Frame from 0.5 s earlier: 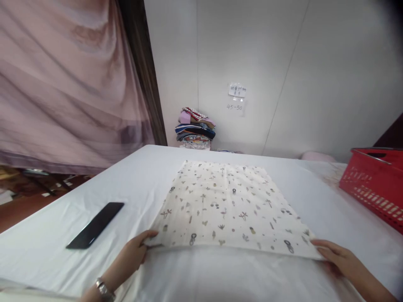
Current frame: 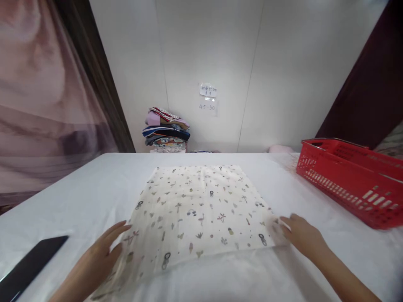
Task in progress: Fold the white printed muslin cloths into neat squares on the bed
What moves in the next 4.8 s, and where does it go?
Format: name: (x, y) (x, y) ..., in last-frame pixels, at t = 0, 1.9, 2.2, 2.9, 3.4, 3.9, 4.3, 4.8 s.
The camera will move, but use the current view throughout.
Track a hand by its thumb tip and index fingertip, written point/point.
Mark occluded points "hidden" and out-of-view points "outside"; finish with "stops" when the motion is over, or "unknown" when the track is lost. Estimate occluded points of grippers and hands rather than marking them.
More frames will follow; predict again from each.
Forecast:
right hand: (281, 225)/(276, 220) (238, 169)/(241, 170) stops

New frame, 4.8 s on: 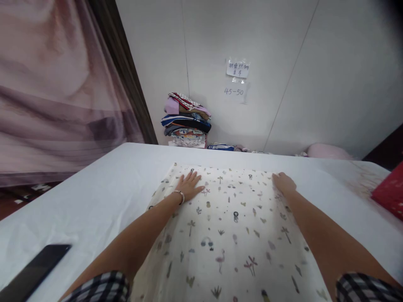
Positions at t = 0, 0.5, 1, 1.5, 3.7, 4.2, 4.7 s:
white printed muslin cloth: (224, 225) (224, 230) (223, 235) (219, 239) (224, 240) (222, 241) (220, 237)
left hand: (203, 187)/(201, 177) (181, 247)/(185, 221) (150, 272)/(157, 241) outside (105, 299)/(108, 281) (106, 293)/(106, 295) unknown
right hand: (275, 174)/(279, 175) (297, 222)/(305, 207) (327, 256)/(330, 242) outside unknown

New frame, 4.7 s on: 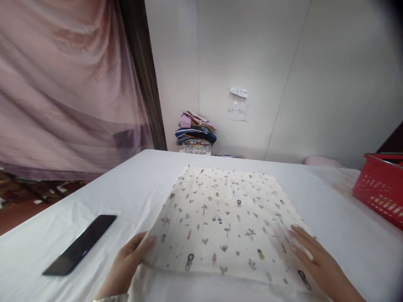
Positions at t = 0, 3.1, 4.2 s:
white printed muslin cloth: (227, 218) (270, 221) (214, 216)
right hand: (290, 247)/(286, 233) (344, 278)/(342, 284) outside

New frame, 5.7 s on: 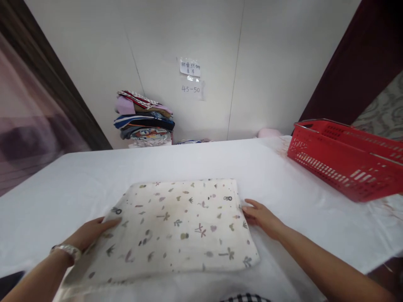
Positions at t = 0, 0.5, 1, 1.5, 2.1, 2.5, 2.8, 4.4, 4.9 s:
white printed muslin cloth: (176, 224) (183, 207) (189, 200) (189, 203) (188, 207) (191, 204) (192, 207) (206, 209) (208, 209)
right hand: (242, 205)/(242, 200) (234, 178)/(236, 172) (245, 203)/(240, 207) (248, 224)/(244, 225) (257, 239)/(248, 215) (250, 226)/(250, 220) (252, 231)/(254, 224) unknown

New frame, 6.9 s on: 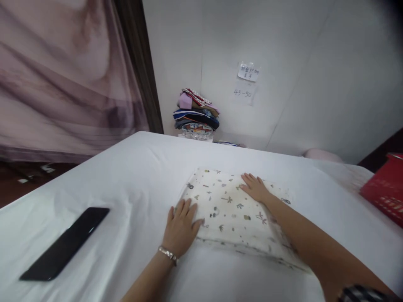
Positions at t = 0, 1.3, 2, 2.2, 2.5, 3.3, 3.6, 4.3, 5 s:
white printed muslin cloth: (241, 211) (239, 208) (242, 211) (243, 211) (244, 213) (237, 210) (237, 209) (235, 211) (225, 207)
left hand: (199, 219)/(196, 206) (180, 207)/(178, 205) (183, 212)/(180, 214) (182, 211)/(177, 211) (187, 214)/(180, 214) (180, 210)/(174, 205) stops
right hand: (241, 186)/(242, 177) (199, 198)/(198, 187) (222, 233)/(214, 231) (221, 236)/(213, 235) (222, 236)/(212, 234) (231, 250)/(229, 221) (257, 253)/(255, 224) (298, 249)/(294, 232) (300, 248)/(305, 232)

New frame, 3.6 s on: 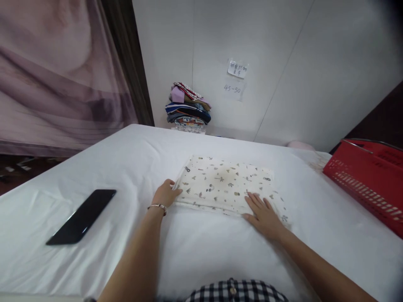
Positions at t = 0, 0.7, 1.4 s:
white printed muslin cloth: (228, 185) (227, 186) (218, 185)
right hand: (244, 213)/(243, 195) (273, 208)/(272, 198) (275, 208)/(280, 198)

